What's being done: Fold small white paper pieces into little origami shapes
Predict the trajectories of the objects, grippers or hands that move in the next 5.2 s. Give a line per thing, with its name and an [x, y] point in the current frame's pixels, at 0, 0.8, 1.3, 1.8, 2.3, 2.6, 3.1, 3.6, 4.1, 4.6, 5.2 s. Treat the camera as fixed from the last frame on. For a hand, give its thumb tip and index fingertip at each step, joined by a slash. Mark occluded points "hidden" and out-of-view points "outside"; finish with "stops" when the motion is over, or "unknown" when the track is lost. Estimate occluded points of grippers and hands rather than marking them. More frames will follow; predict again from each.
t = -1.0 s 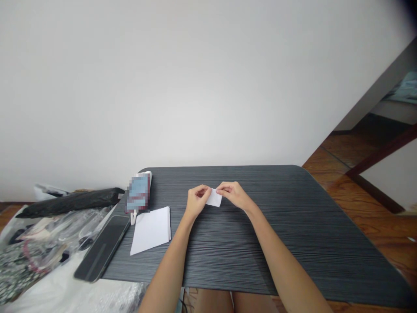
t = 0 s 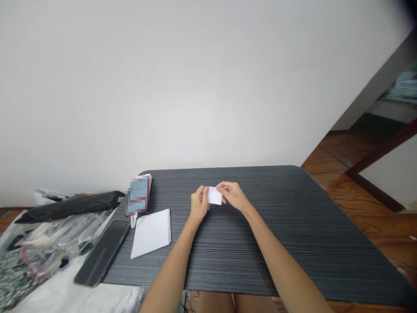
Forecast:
small folded white paper: [214, 196] [216, 191] [216, 190] [216, 187] [220, 191] [218, 191] [219, 190] [221, 190] [220, 191] [217, 187] [217, 185]
left hand: [208, 188]/[208, 198] [211, 188]/[207, 187] [210, 188]/[208, 189] [208, 188]/[211, 191] [212, 192]/[212, 195] [212, 191]/[212, 194] [212, 190]/[214, 194] [214, 193]/[218, 196] [215, 192]/[218, 196] [211, 188]/[213, 192] [212, 189]/[215, 191]
right hand: [216, 188]/[215, 192] [215, 189]/[217, 183] [215, 189]/[215, 188] [217, 191]/[210, 188] [218, 192]/[215, 190] [218, 192]/[212, 190] [221, 193]/[213, 192] [224, 194]/[214, 194] [224, 195]/[213, 195] [220, 188]/[216, 185] [219, 189]/[218, 185]

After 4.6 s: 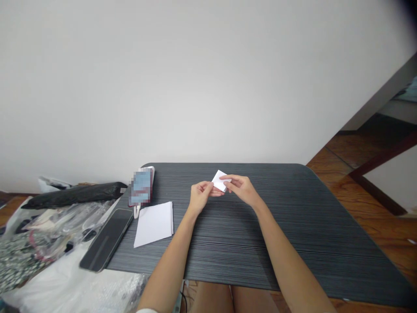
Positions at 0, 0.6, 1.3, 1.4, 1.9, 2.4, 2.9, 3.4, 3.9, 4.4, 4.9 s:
left hand: [215, 182]/[217, 186] [216, 183]/[219, 185] [219, 184]/[219, 187] [219, 184]/[219, 187] [219, 184]/[220, 187] [215, 184]/[218, 176] [216, 187]/[218, 185] [213, 184]/[210, 177] [211, 183]/[209, 178] [226, 198]/[223, 180] [221, 189]/[218, 176]

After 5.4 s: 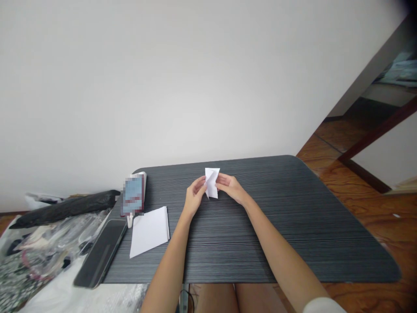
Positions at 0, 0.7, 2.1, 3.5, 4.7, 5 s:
small folded white paper: [212, 182] [208, 182] [211, 187] [211, 183] [213, 196] [212, 193]
left hand: [207, 186]/[207, 177] [202, 183]/[204, 181] [205, 187]/[205, 183] [199, 183]/[199, 186] [209, 190]/[209, 193] [208, 187]/[208, 192]
right hand: [215, 186]/[211, 175] [216, 180]/[216, 177] [219, 182]/[215, 180] [215, 184]/[214, 184] [218, 184]/[213, 186] [213, 183]/[212, 180]

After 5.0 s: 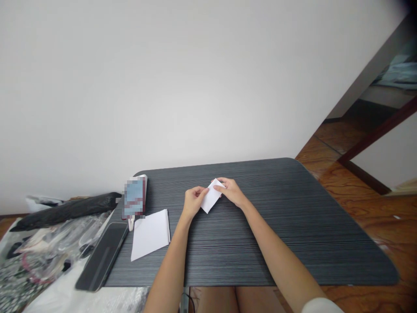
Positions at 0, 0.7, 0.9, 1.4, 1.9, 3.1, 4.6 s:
small folded white paper: [212, 196] [215, 196] [212, 190] [214, 195] [216, 194] [217, 190] [215, 187]
left hand: [209, 190]/[209, 195] [211, 192]/[210, 194] [207, 188]/[207, 190] [206, 190]/[207, 190] [210, 190]/[209, 188] [210, 192]/[213, 191] [207, 188]/[207, 186]
right hand: [214, 187]/[212, 183] [215, 184]/[214, 184] [212, 189]/[209, 183] [216, 190]/[213, 191] [219, 188]/[214, 193] [217, 187]/[215, 187] [214, 191]/[213, 190]

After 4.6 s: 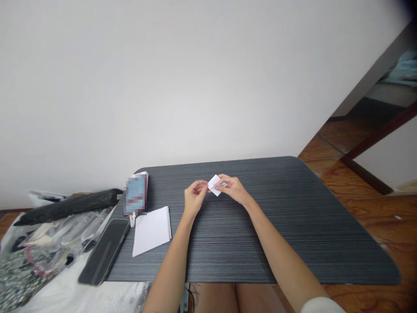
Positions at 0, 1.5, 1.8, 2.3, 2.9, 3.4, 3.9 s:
right hand: [216, 189]/[214, 188] [215, 181]/[218, 180] [218, 178]/[220, 178] [216, 180]/[219, 179] [217, 179]/[220, 179] [216, 181]/[221, 179] [215, 182]/[219, 176]

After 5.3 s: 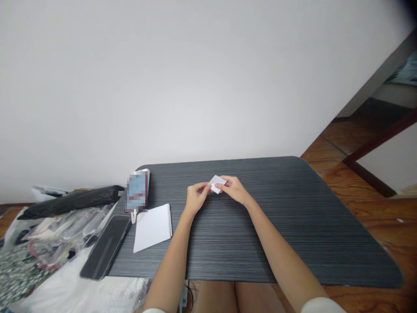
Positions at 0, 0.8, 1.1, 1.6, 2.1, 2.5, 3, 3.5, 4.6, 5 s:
left hand: [211, 186]/[214, 185] [212, 185]/[215, 187] [213, 186]/[215, 188] [214, 188]/[214, 190] [208, 183]/[213, 182] [210, 184]/[213, 182] [209, 183]/[211, 181] [209, 183]/[208, 184] [213, 197]/[217, 192] [213, 196]/[217, 190]
right hand: [216, 185]/[213, 182] [222, 188]/[216, 188] [219, 186]/[214, 185] [217, 186]/[213, 186] [219, 181]/[216, 183] [215, 183]/[214, 181] [213, 183]/[209, 182] [213, 184]/[209, 183] [217, 197]/[213, 192] [216, 194]/[214, 192]

